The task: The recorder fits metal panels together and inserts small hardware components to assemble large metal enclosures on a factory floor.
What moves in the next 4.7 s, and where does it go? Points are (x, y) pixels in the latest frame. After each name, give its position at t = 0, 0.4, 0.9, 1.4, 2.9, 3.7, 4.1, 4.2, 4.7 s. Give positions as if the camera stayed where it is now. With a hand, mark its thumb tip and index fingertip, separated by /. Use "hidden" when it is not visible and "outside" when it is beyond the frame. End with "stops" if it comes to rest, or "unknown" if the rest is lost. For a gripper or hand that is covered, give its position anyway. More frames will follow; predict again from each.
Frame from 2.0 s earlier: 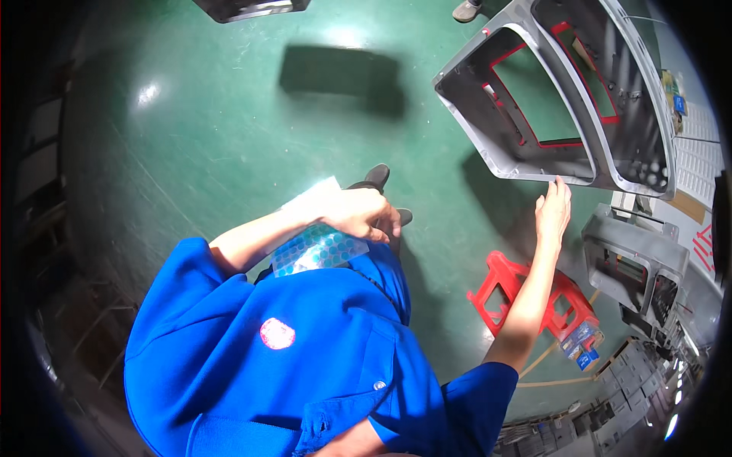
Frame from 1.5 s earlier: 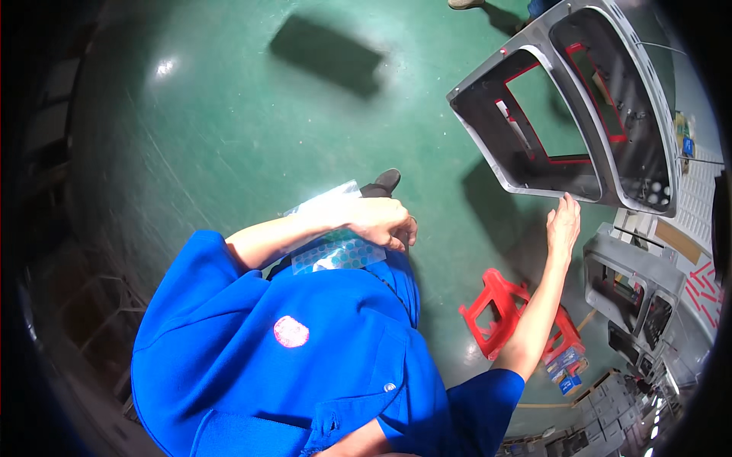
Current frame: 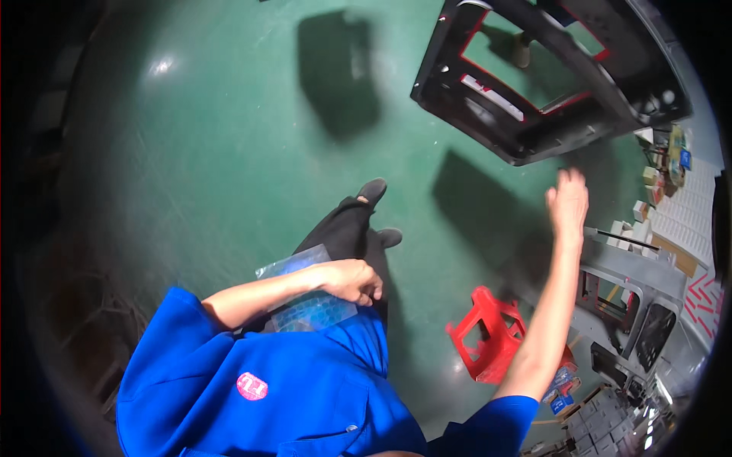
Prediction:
clear sheet of green dot stickers: (307, 304) (323, 329) (363, 308) (406, 254) (472, 328) (531, 289) (551, 243) (530, 250) (547, 368)
gray enclosure with red-edged openings: (629, 303) (629, 303) (629, 303) (629, 303) (629, 303) (629, 303) (627, 256) (626, 246) (611, 234)
left hand: (368, 305)/(376, 296) (384, 332)/(389, 322) (415, 305)/(418, 295) (461, 230)/(463, 223) (509, 323)/(509, 317) (561, 271)/(562, 262) (563, 219)/(566, 206) (553, 224)/(553, 212) (573, 358)/(573, 353)
right hand: (557, 191)/(563, 174) (462, 304)/(466, 296) (435, 334)/(439, 327) (449, 294)/(454, 285) (437, 364)/(436, 361) (525, 349)/(526, 345) (522, 364)/(520, 363) (521, 369)/(520, 368) (555, 388)/(574, 379)

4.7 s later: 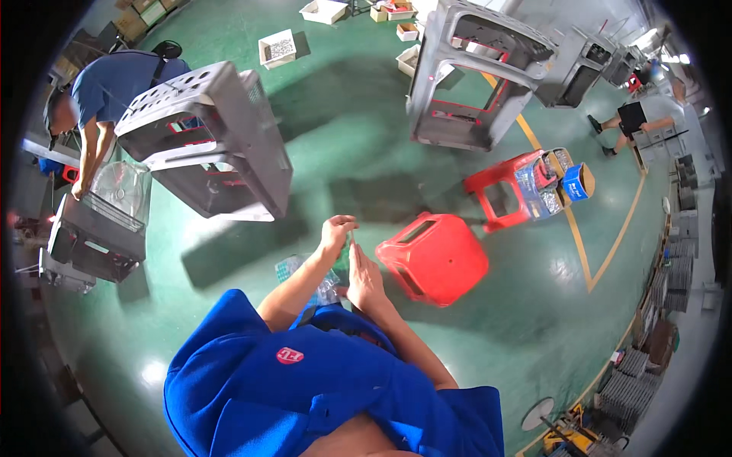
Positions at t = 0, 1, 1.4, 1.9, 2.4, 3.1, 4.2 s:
clear sheet of green dot stickers: (311, 278) (524, 225) (508, 279) (552, 288) (537, 331) (417, 403) (198, 401)
left hand: (350, 225)/(351, 220) (513, 224)/(514, 218) (509, 271)/(506, 274) (549, 273)/(550, 270) (555, 291)/(554, 288) (385, 353)/(401, 331) (175, 364)/(169, 351)
right hand: (337, 283)/(353, 242) (540, 208)/(537, 207) (543, 170)/(545, 164) (543, 170)/(546, 167) (563, 148)/(560, 149) (408, 370)/(403, 369) (160, 375)/(150, 372)

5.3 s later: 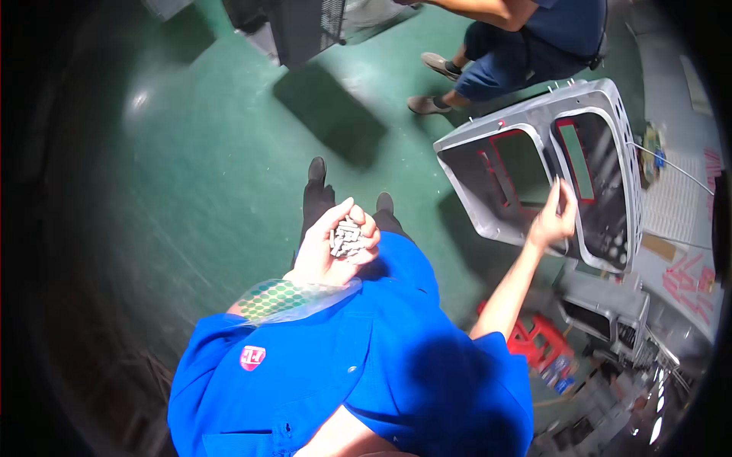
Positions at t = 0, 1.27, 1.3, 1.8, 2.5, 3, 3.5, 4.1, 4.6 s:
clear sheet of green dot stickers: (292, 300) (247, 270) (249, 271) (259, 296) (254, 280) (274, 273) (299, 296) (350, 321) (383, 330)
handful of small white plugs: (347, 238) (327, 219) (328, 220) (323, 244) (299, 222) (315, 219) (335, 241) (379, 267) (406, 273)
gray enclosure with red-edged openings: (543, 171) (546, 197) (544, 192) (555, 187) (555, 187) (545, 183) (542, 176) (532, 176) (515, 172)
left hand: (341, 199)/(351, 220) (333, 183)/(342, 207) (336, 184)/(348, 208) (332, 204)/(341, 218) (300, 203)/(313, 213) (314, 201)/(327, 209) (332, 221)/(347, 230) (374, 250)/(388, 258) (400, 257)/(412, 263)
right hand: (561, 182)/(566, 183) (577, 103)/(588, 101) (567, 104)/(578, 100) (328, 238)/(316, 219) (441, 108)/(440, 108) (445, 117)/(447, 117) (452, 115)/(452, 115) (453, 104)/(450, 103) (444, 108)/(445, 108)

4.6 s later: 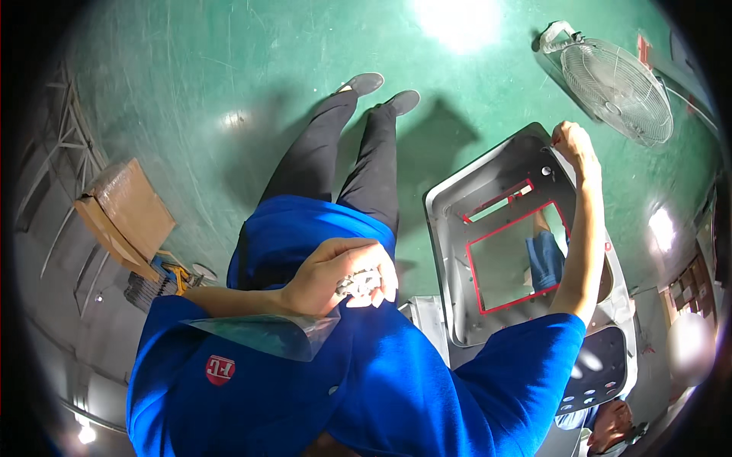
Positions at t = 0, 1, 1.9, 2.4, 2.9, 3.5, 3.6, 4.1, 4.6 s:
clear sheet of green dot stickers: (269, 335) (261, 356) (198, 357) (212, 348) (207, 342) (220, 355) (225, 360) (275, 379) (293, 371)
handful of small white plugs: (359, 283) hidden (272, 355) (279, 351) (272, 349) (274, 361) (278, 367) (302, 378) (321, 377)
gray enclosure with red-edged openings: (526, 263) (526, 331) (498, 342) (507, 322) (502, 315) (467, 331) stops
left hand: (372, 253)/(378, 282) (351, 285)/(338, 315) (294, 343)/(291, 362) (299, 344)/(294, 357) (291, 343)/(288, 355) (296, 360)/(292, 364) (299, 367)/(294, 371) (318, 377)/(314, 380) (335, 377)/(328, 380)
right hand: (558, 139)/(558, 139) (517, 97)/(524, 99) (466, 368)/(477, 367) (475, 360)/(485, 358) (468, 369)/(479, 368) (285, 380)/(290, 385) (287, 383)/(292, 388) (306, 390)/(310, 393) (370, 395)/(371, 396)

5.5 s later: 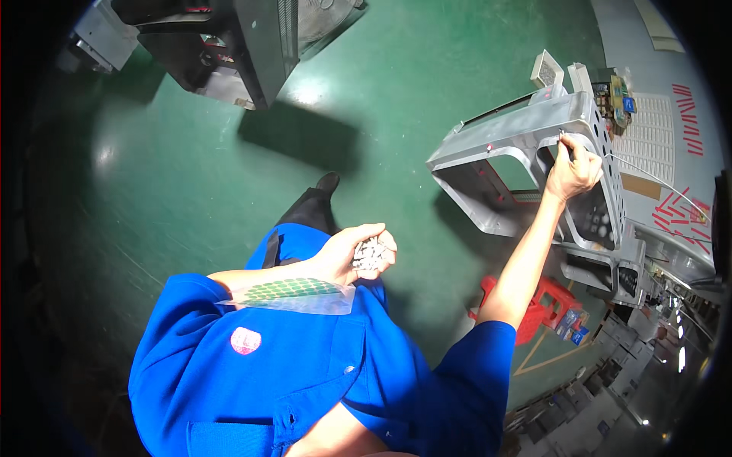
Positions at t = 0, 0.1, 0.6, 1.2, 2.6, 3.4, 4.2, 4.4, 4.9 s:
clear sheet of green dot stickers: (292, 295) (292, 294) (304, 279) (324, 295) (135, 197) (108, 139) (129, 143) (132, 142) (125, 151)
handful of small white plugs: (368, 255) (369, 256) (378, 242) (384, 243) (169, 130) (156, 98) (173, 99) (176, 98) (170, 106)
gray enclosure with red-edged openings: (528, 171) (528, 171) (556, 162) (592, 180) (592, 180) (270, 3) outside outside outside
small white plug: hidden hidden hidden hidden (217, 6) outside hidden hidden hidden
left hand: (379, 222)/(390, 247) (381, 223)/(391, 248) (387, 210)/(392, 230) (386, 208)/(398, 226) (170, 102)/(180, 109) (165, 73)/(166, 83) (181, 76)/(185, 83) (183, 78)/(186, 84) (176, 84)/(183, 91)
right hand: (562, 140)/(566, 138) (561, 137)/(564, 135) (562, 101)/(562, 100) (428, 218)/(432, 203) (223, 8)/(221, 2) outside outside stops

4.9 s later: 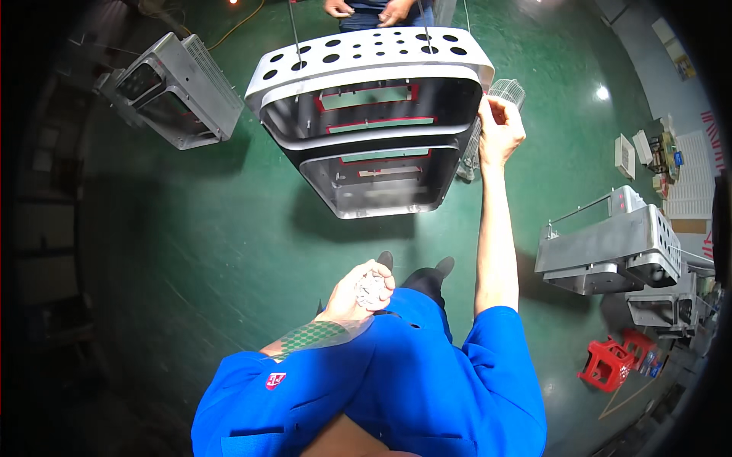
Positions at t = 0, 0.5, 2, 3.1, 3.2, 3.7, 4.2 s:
clear sheet of green dot stickers: (318, 337) (328, 353) (454, 403) (570, 434) (568, 428) (539, 389) (537, 350)
handful of small white plugs: (371, 290) (389, 305) (499, 375) (582, 415) (580, 409) (549, 361) (546, 330)
gray enclosure with red-edged openings: (372, 120) (370, 134) (391, 139) stops
small white plug: hidden hidden hidden (606, 383) (598, 356) (542, 261) (549, 267)
left hand: (367, 261)/(384, 274) (381, 273)/(395, 288) (508, 353)/(515, 362) (590, 402)/(585, 414) (588, 394)/(583, 407) (552, 341)/(553, 359) (547, 315)/(548, 335)
right hand: (482, 101)/(487, 99) (482, 97)/(487, 96) (529, 378)/(533, 371) (604, 385)/(607, 384) (596, 359)/(598, 359) (543, 264)/(541, 265) (550, 268)/(546, 269)

